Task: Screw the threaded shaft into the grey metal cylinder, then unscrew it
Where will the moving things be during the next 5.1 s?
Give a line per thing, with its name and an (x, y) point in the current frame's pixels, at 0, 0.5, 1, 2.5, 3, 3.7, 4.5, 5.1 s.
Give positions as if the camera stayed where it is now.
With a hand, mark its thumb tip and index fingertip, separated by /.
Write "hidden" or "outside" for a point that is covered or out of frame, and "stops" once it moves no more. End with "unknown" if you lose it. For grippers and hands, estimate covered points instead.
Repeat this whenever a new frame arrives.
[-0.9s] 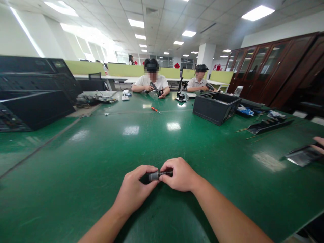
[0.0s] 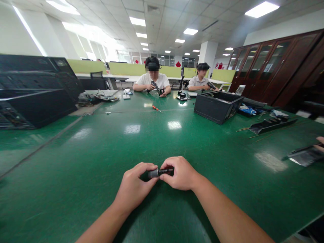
left hand: (155, 176)/(156, 170) (154, 176)/(156, 170) (156, 175)/(156, 170) (153, 173)/(153, 168) (154, 174)/(153, 168) (153, 173)/(153, 167) stops
right hand: (162, 177)/(161, 174) (161, 176)/(162, 174) (162, 174)/(162, 174) (165, 172)/(165, 171) (165, 171)/(165, 170) stops

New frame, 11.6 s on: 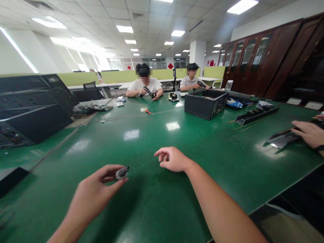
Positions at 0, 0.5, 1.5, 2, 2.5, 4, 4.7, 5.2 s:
right hand: (162, 165)/(155, 158) (160, 171)/(156, 161) (157, 167)/(155, 167) (157, 167)/(156, 168) (157, 166)/(157, 166) (159, 164)/(159, 164) stops

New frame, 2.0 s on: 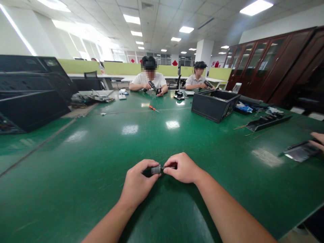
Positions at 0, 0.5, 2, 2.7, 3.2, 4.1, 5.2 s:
right hand: (164, 171)/(163, 171) (165, 170)/(164, 170) (167, 167)/(166, 167) (168, 167)/(167, 167) (168, 166)/(167, 166) stops

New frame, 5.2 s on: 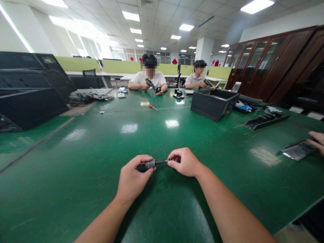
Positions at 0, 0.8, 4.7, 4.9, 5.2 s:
grey metal cylinder with threaded shaft: (151, 164) (150, 163) hidden (125, 176) (155, 167)
right hand: (169, 164)/(167, 163) (168, 163)/(168, 163) (176, 180)/(163, 171) (173, 171)/(166, 159) (170, 172)/(164, 156)

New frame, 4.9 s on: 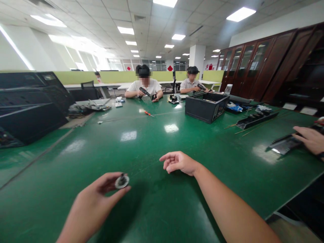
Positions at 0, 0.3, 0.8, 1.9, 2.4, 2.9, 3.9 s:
grey metal cylinder with threaded shaft: (122, 181) (150, 171) (153, 173) stops
left hand: (137, 183)/(134, 173) (154, 174)/(156, 165) (154, 175)/(155, 169) stops
right hand: (166, 173)/(160, 162) (165, 174)/(159, 160) (161, 177)/(158, 170) (160, 174)/(159, 174) (161, 174)/(160, 173) stops

